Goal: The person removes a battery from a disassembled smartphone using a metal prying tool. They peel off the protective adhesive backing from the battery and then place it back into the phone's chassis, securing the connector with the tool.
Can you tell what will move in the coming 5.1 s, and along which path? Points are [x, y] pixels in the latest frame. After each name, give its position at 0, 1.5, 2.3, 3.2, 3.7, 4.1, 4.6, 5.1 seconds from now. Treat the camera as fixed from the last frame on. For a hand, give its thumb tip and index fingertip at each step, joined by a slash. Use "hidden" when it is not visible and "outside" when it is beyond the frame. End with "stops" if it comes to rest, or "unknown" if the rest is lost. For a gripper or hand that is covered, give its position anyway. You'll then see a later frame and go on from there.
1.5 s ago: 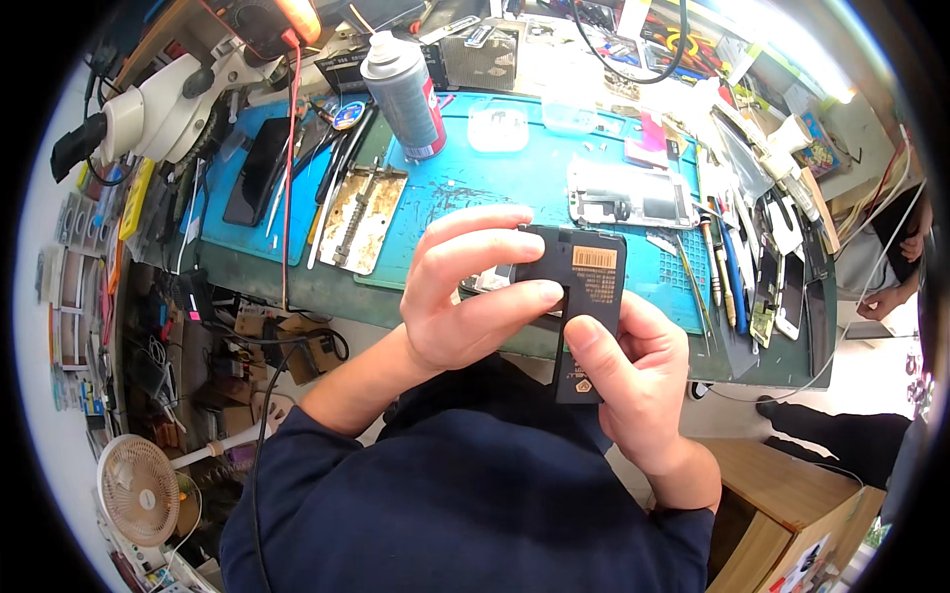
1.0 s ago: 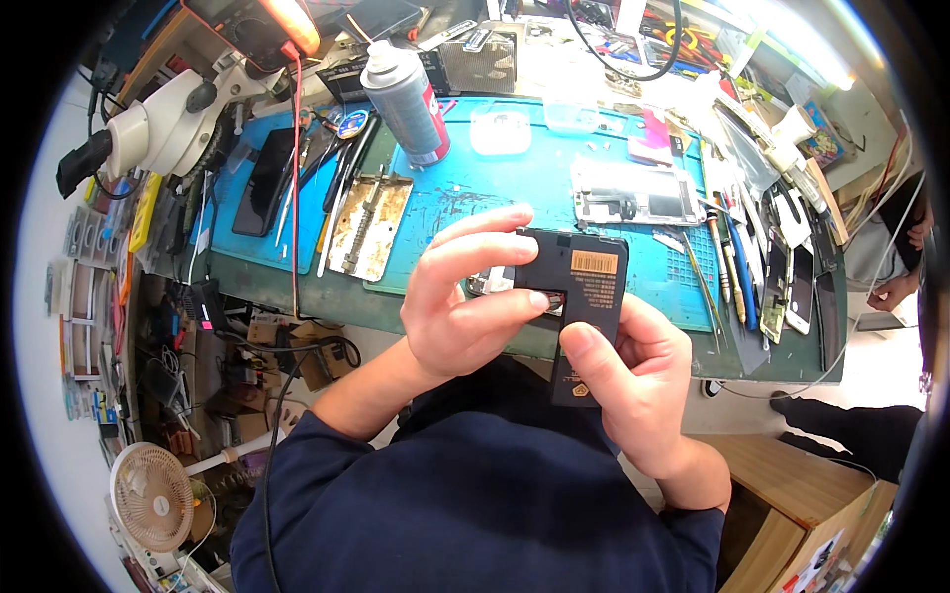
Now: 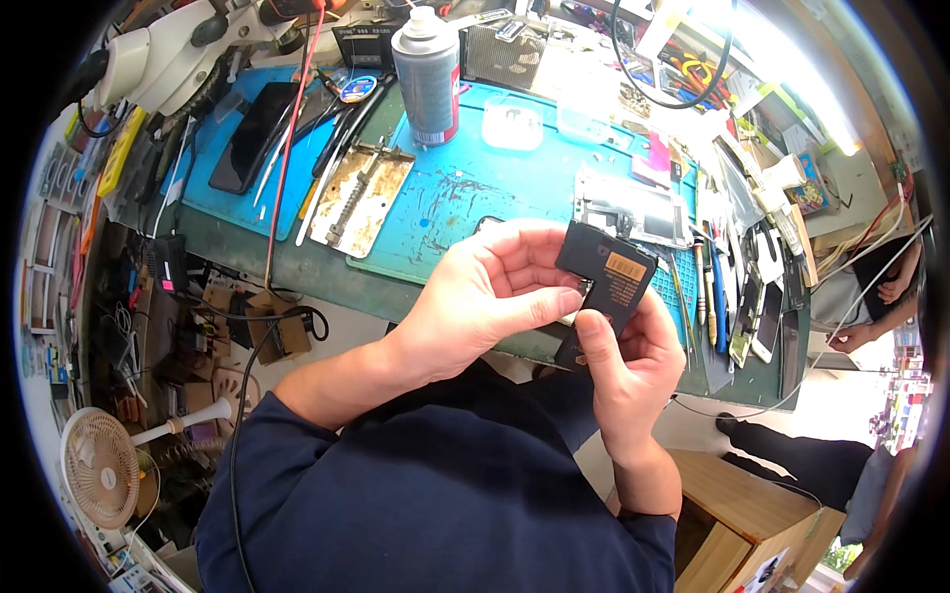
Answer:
black L-shaped battery with orange label: [604, 286] [610, 302] [711, 302] stops
black L-shaped battery with white print: hidden [582, 304] [624, 315] [609, 316] [611, 312] [628, 333] [621, 340] [611, 350]
left hand: [565, 298]/[576, 236] [561, 308]/[582, 250] [584, 320]/[602, 238] [595, 308]/[601, 247] [605, 302]/[609, 252] [604, 308]/[624, 261] [607, 315]/[629, 297] [599, 325]/[621, 303]
right hand: [580, 317]/[605, 268] [583, 337]/[609, 276] [634, 318]/[647, 292] [623, 321]/[641, 298] [626, 321]/[644, 301] [650, 320]/[652, 299] [645, 327]/[646, 309] [635, 343]/[638, 324]

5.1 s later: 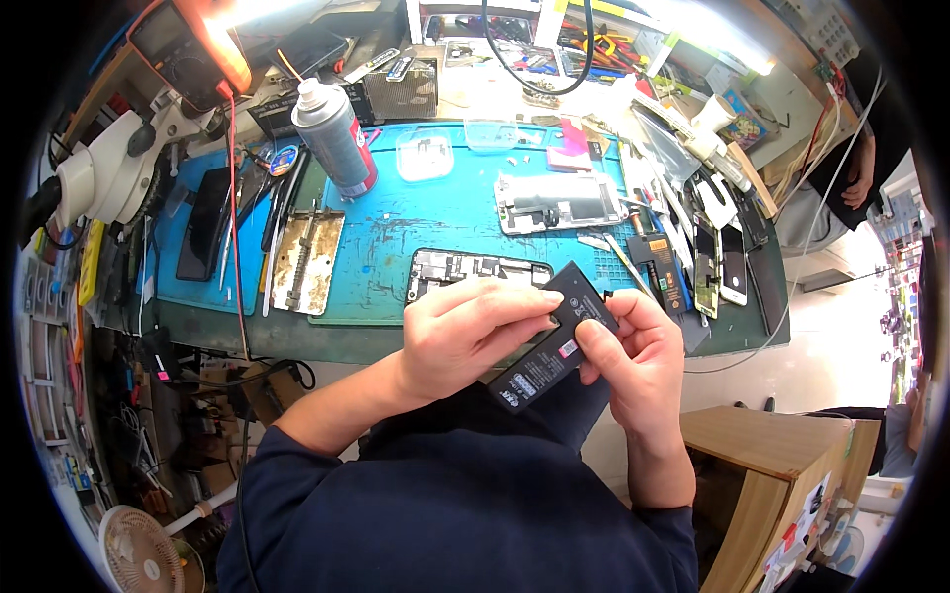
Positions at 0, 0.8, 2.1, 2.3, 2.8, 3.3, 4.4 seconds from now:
black L-shaped battery with white print: [560, 341] [588, 330] [521, 398] [530, 388] [532, 390] stops
left hand: [543, 321]/[552, 295] [531, 310]/[538, 263] [493, 384]/[504, 372] [501, 370]/[512, 359] [497, 370]/[510, 362] [501, 374]/[511, 364] [499, 376]/[512, 370]
right hand: [582, 328]/[582, 309] [594, 325]/[593, 309] [533, 401]/[529, 367] [541, 387]/[536, 360] [541, 392]/[535, 362] [541, 394]/[536, 366] [541, 401]/[536, 372]

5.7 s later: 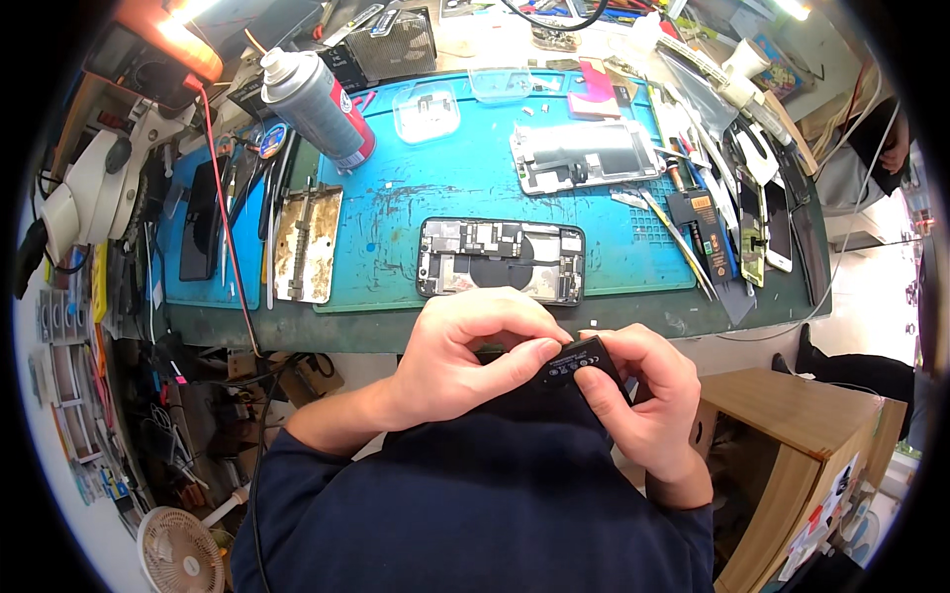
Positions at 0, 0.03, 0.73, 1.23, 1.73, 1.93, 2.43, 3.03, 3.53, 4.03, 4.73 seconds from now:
black L-shaped battery with white print: [576, 369] [576, 369] [578, 374] [580, 363] [581, 368] [580, 372] [624, 340] [599, 346] [600, 331] [592, 329] [590, 326]
left hand: [542, 349]/[558, 340] [541, 350]/[558, 341] [547, 359]/[562, 347] [548, 343]/[559, 330] [548, 352]/[561, 339] [545, 359]/[561, 349] [549, 343]/[577, 287] [565, 320]/[576, 292] [564, 326]/[569, 257] [564, 328]/[568, 266] [578, 341]/[588, 286]
right hand: [577, 372]/[583, 336] [578, 372]/[584, 336] [579, 379]/[586, 342] [582, 367]/[593, 333] [582, 372]/[595, 338] [580, 377]/[593, 344] [634, 337]/[643, 305] [618, 333]/[635, 320] [617, 331]/[641, 317] [601, 335]/[630, 316] [610, 341]/[626, 287]

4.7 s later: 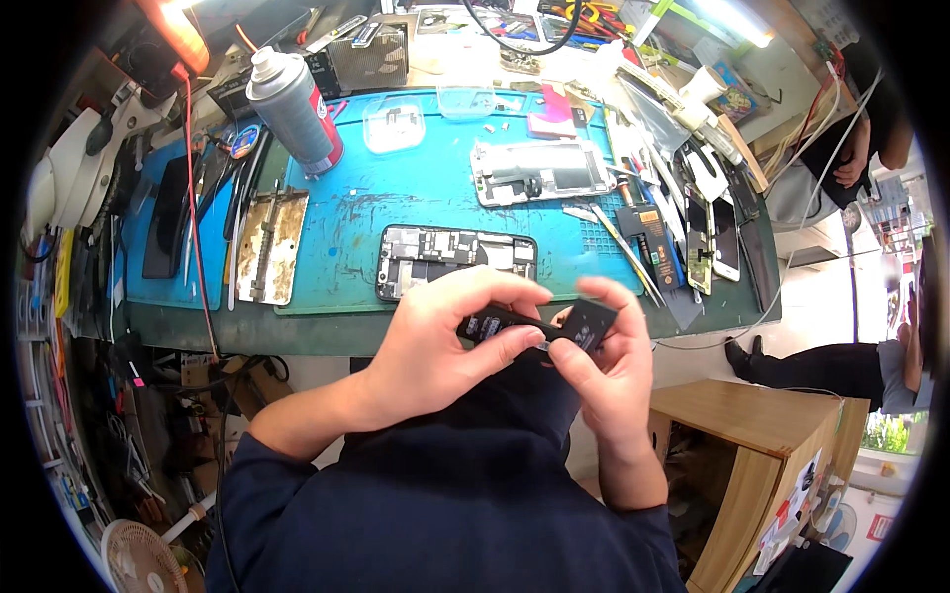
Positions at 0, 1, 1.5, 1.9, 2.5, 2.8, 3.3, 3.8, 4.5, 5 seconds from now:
black L-shaped battery with white print: [543, 329] [510, 313] [519, 314] [511, 309] [514, 312] [517, 319] [520, 325] [519, 329] [513, 320] [518, 321]
left hand: [532, 343]/[541, 290] [523, 346]/[531, 293] [520, 341]/[537, 289] [512, 331]/[490, 223] [516, 332]/[498, 225] [515, 341]/[503, 236] [511, 348]/[507, 240] [509, 351]/[509, 245] [505, 340]/[505, 235] [503, 346]/[515, 239]
right hand: [563, 343]/[577, 293] [563, 349]/[549, 327] [559, 350]/[553, 331] [553, 343]/[538, 320] [554, 355]/[540, 334] [544, 356]/[539, 344] [540, 355]/[537, 349] [540, 358]/[538, 355] [539, 352]/[536, 338] [533, 354]/[540, 347]

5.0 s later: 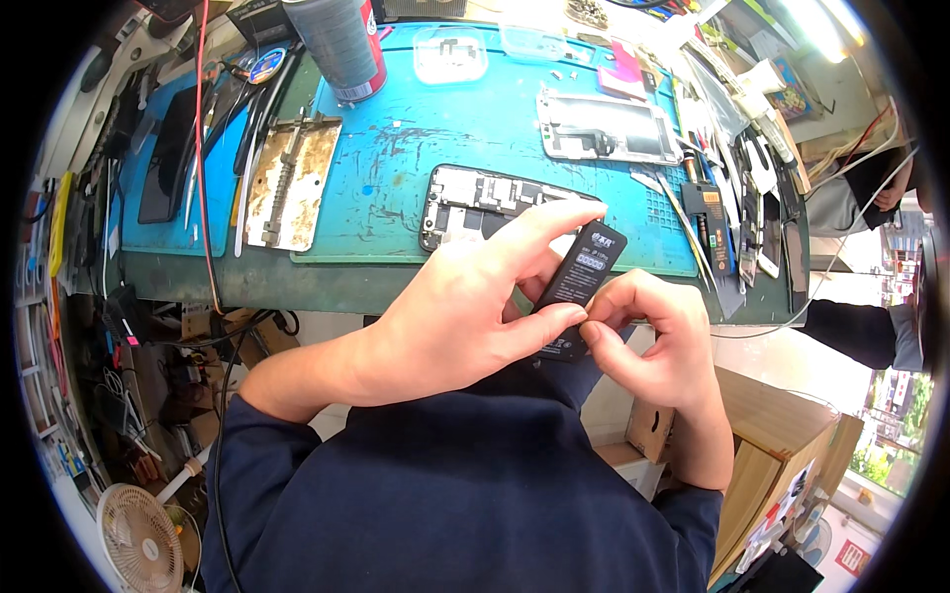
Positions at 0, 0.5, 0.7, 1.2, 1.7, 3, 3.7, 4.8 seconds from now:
black L-shaped battery with white print: [579, 291] [572, 281] [569, 278] [565, 290] [558, 302] [549, 289] [532, 264] [572, 202]
left hand: [561, 317]/[589, 198] [564, 307]/[575, 186] [560, 301]/[566, 184] [553, 314]/[575, 202] [544, 321]/[574, 221] [544, 311]/[549, 198] [535, 292]/[533, 190] [536, 289]/[545, 238]
right hand: [587, 328]/[596, 321] [589, 314]/[593, 308] [586, 316]/[590, 302] [577, 335]/[577, 320] [571, 347]/[567, 334] [564, 327]/[574, 323] [580, 304]/[574, 278] [594, 272]/[600, 235]

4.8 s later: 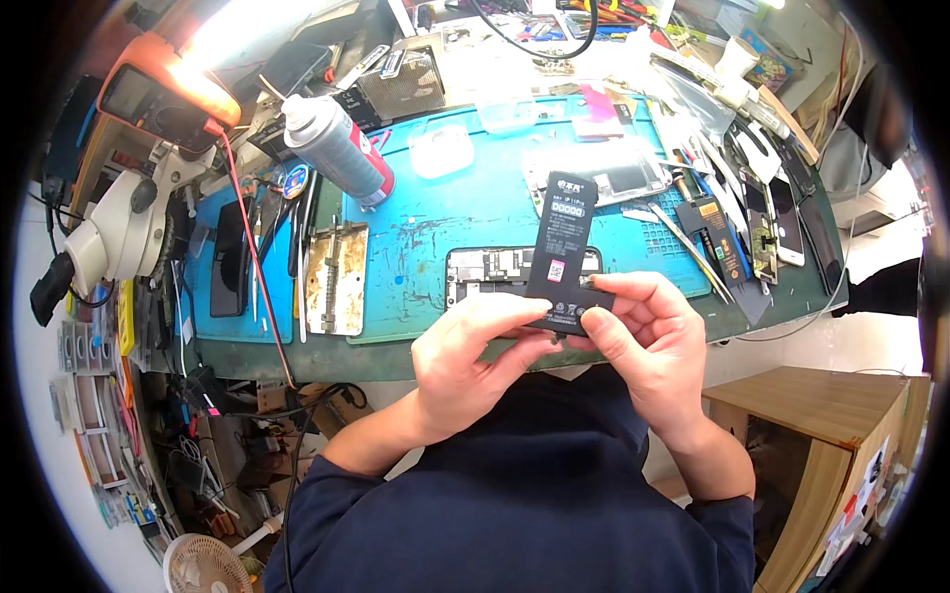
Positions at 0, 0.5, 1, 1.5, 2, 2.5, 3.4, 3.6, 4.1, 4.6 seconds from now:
black L-shaped battery with white print: [561, 259] [609, 263] [622, 297] [628, 298] [630, 313] [661, 324] [616, 352] [582, 336] [554, 321] [577, 319]
left hand: [549, 340]/[540, 297] [541, 336]/[520, 262] [540, 327]/[521, 268] [550, 329]/[523, 281] [558, 338]/[535, 282] [576, 364]/[564, 288] [546, 357]/[535, 291] [531, 353]/[528, 311] [519, 334]/[515, 329] [535, 334]/[527, 321]
right hand: [591, 317]/[593, 282] [579, 328]/[597, 272] [572, 338]/[591, 288] [574, 336]/[594, 289] [577, 345]/[596, 306] [611, 356]/[632, 310] [566, 370]/[578, 340] [557, 369]/[564, 329] [618, 340]/[638, 282] [629, 300]/[623, 265]

